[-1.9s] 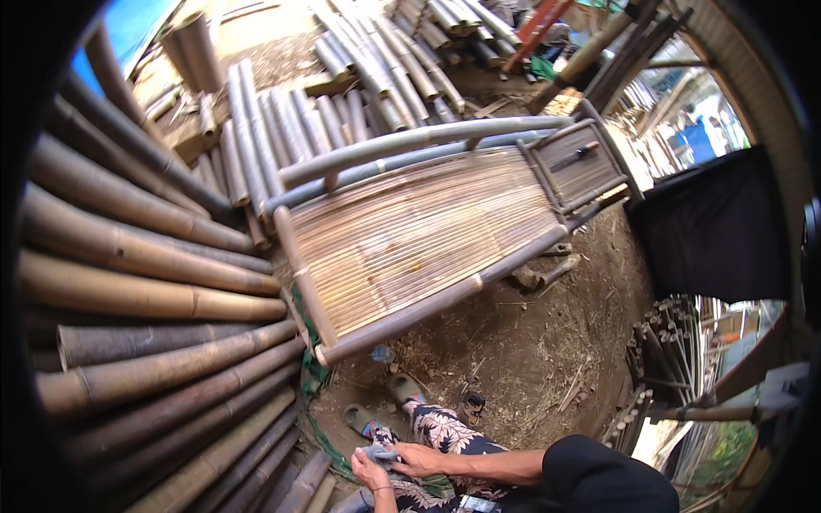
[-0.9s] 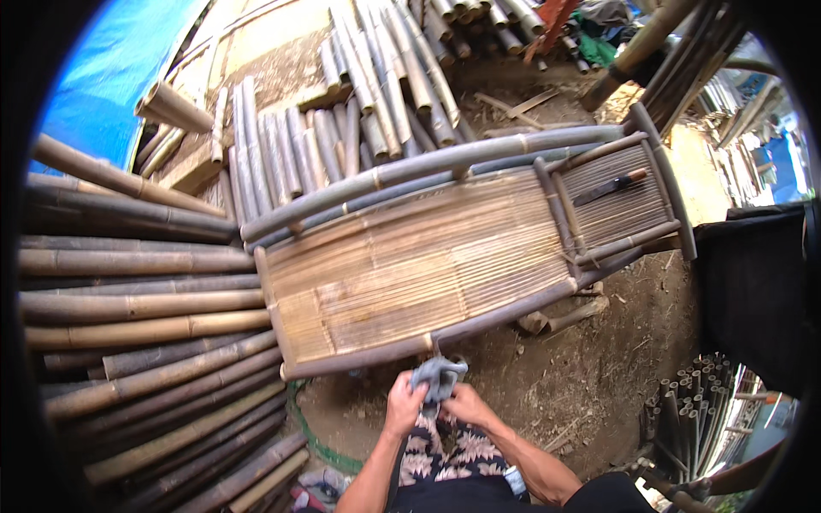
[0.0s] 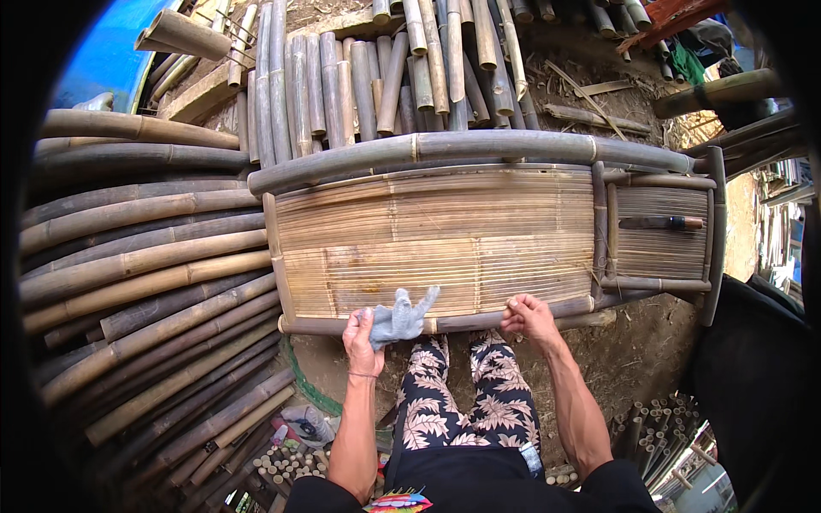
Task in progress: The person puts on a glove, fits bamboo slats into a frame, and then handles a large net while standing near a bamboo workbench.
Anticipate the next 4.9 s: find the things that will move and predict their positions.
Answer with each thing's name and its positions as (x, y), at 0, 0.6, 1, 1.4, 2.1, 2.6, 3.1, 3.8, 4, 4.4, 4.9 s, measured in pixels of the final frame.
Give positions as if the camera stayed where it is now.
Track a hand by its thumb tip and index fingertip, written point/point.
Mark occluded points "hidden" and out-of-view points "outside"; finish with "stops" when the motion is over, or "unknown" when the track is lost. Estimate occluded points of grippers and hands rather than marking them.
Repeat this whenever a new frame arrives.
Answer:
grey knit work glove: (399, 319) (538, 275) (528, 293) (497, 297) (515, 322) (508, 296) (527, 305) (538, 307) (526, 310) (530, 307) hidden
left hand: (367, 310)/(371, 310) (371, 297)/(381, 299) (515, 296)/(515, 292) (493, 301)/(486, 291) (506, 331)/(508, 316) (505, 313)/(502, 305) (520, 337)/(515, 328) (539, 348)/(536, 345) (540, 354)/(532, 355) (541, 359)/(533, 359) (434, 191)/(422, 171)
right hand: (511, 298)/(506, 305) (549, 285)/(548, 283) (554, 300)/(555, 296) (552, 282)/(537, 288) (514, 335)/(509, 330) (512, 330)/(515, 323) (538, 299)/(534, 272) (543, 278)/(516, 273) (531, 280)/(515, 274) (544, 269)/(512, 267) (497, 188)/(512, 169)

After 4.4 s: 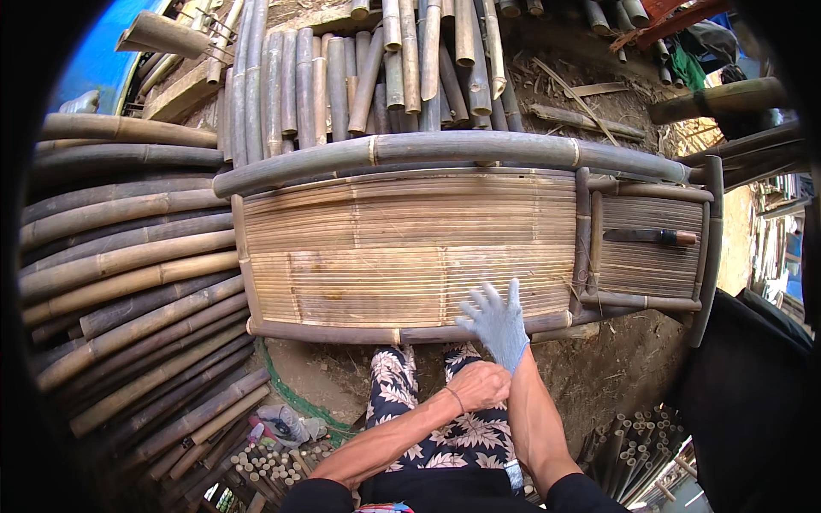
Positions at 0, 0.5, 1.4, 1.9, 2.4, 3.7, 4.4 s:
bunch of three bamboo slats: hidden (447, 180) (455, 176) (453, 177) (451, 181) (410, 252) (403, 214)
left hand: (506, 384)/(497, 383) (405, 194)/(393, 172) (418, 184)/(393, 175) (409, 180)/(388, 171) (405, 189)/(380, 182) (445, 249)/(464, 245) (425, 226)/(440, 224)
right hand: (517, 284)/(482, 281) (471, 193)/(490, 172) (493, 169)/(501, 169) (498, 161)/(504, 165) (502, 160)/(507, 160) (553, 292)/(576, 287) (512, 394)/(511, 398)

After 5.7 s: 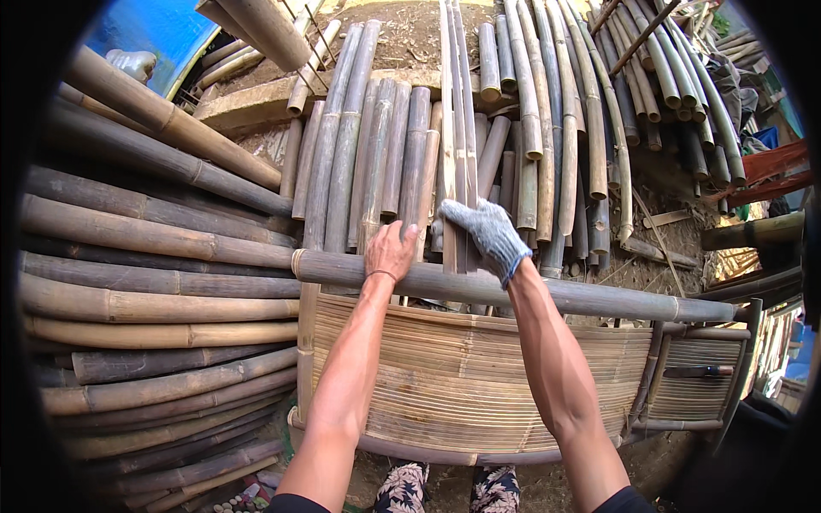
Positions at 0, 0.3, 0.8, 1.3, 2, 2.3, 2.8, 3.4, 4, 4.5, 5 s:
bunch of three bamboo slats: (458, 128) (431, 159) (433, 192) (433, 202) stops
pair of bamboo slats: hidden hidden hidden hidden (533, 326) (545, 336) (505, 375) (429, 416) (397, 152) (382, 181) (389, 186)
left hand: (415, 225)/(399, 223) (399, 230)/(397, 225) (427, 253)/(414, 238) (403, 279)/(396, 261) (514, 332)/(504, 318) (528, 339)/(502, 328) (536, 378)/(511, 378) (449, 406)/(408, 392) (397, 295)/(393, 285) (365, 310)/(367, 305) (336, 310)/(354, 312)
right hand: (449, 217)/(446, 212) (423, 230)/(424, 240) (430, 299)/(434, 304) (447, 311)/(441, 318) (566, 313)/(566, 318) (581, 315)/(581, 327) (581, 385)/(587, 393) (575, 512)/(579, 507) (390, 235)/(398, 245) (374, 292)/(377, 292) (491, 406)/(507, 396)

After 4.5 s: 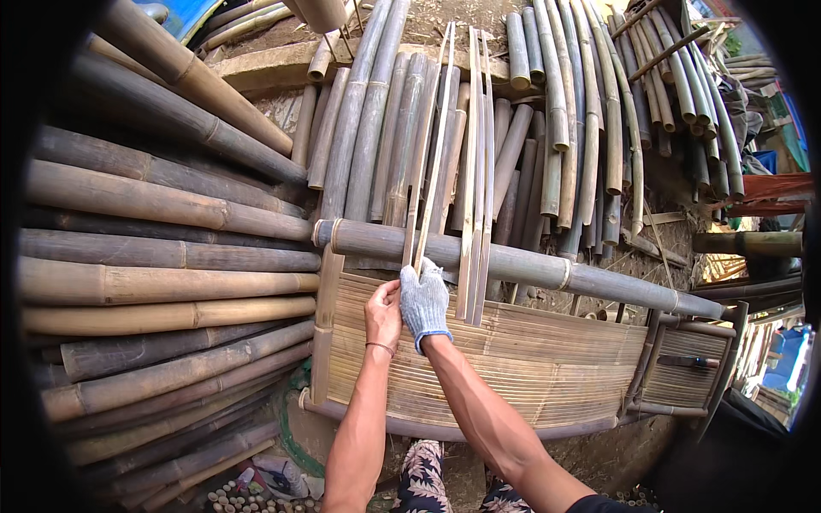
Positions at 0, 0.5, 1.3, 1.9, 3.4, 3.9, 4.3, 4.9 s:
pair of bamboo slats: (431, 154) (432, 158) (407, 190) stops
row of bamboo seat slats: (481, 366) (481, 366) (488, 367) (481, 381) (493, 384) (491, 381) (480, 384) (451, 372)
left hand: (402, 287)/(402, 282) (370, 286)/(386, 288) (556, 327)/(538, 313) (518, 321)/(510, 297) (508, 338)/(479, 317) (498, 333)/(472, 322) (495, 325)/(483, 305) (391, 306)/(356, 299)
right hand: (414, 268)/(414, 268) (512, 384)/(525, 374) (602, 319)/(622, 318) (590, 307)/(605, 298) (600, 325)/(616, 330) (629, 319)/(635, 328) (620, 315)/(634, 323) (521, 332)/(526, 315)

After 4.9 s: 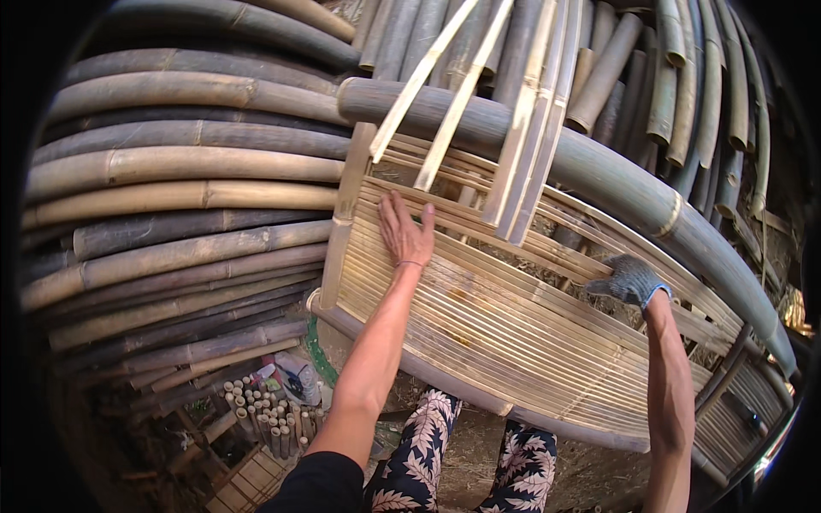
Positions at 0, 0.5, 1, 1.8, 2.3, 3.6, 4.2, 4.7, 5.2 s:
row of bamboo seat slats: (500, 314) (493, 309) (499, 309) (496, 305) (500, 296) (508, 283) (504, 295) (498, 282) (500, 281)
left hand: (426, 210)/(387, 195) (453, 189)/(406, 165) (437, 235)/(394, 218) (411, 221)/(376, 210) (446, 228)/(396, 212) (443, 234)/(395, 220) (390, 277)/(361, 281) (422, 266)/(382, 268) (367, 297)/(352, 309)
right hand: (587, 287)/(600, 265) (614, 268)/(627, 260) (559, 324)/(581, 306) (565, 344)/(582, 318) (569, 329)/(589, 322) (568, 357)/(596, 351) (533, 382)/(548, 354) (521, 362)/(538, 351) (487, 395)/(497, 365)

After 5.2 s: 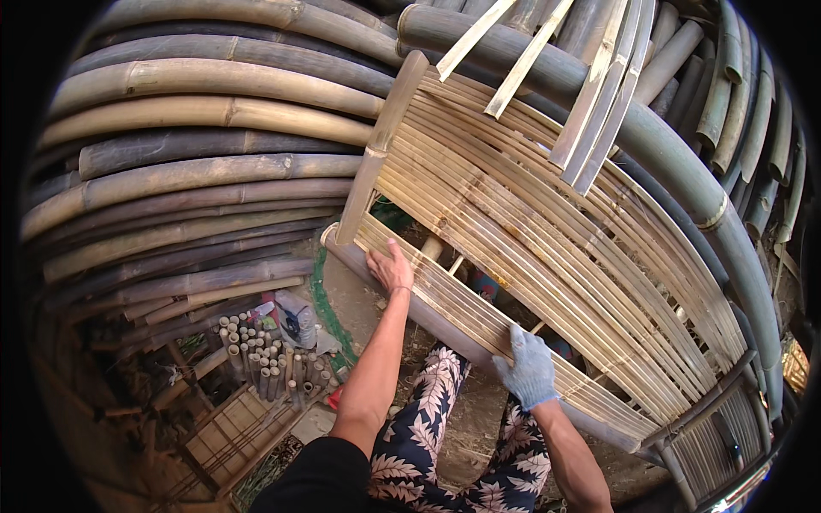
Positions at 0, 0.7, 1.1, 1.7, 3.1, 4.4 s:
row of bamboo seat slats: (532, 244) (527, 245) (525, 244) (530, 236) (513, 247) (497, 266)
left hand: (389, 237)/(370, 249) (410, 233)/(376, 250) (418, 236)/(381, 244) (394, 232)/(391, 249) (421, 247)/(410, 222) (422, 269)/(429, 218)
right hand: (500, 361)/(515, 331) (468, 323)/(489, 318) (475, 319)/(498, 317) (477, 318)/(503, 312) (493, 281)/(511, 298) (462, 310)/(483, 319)

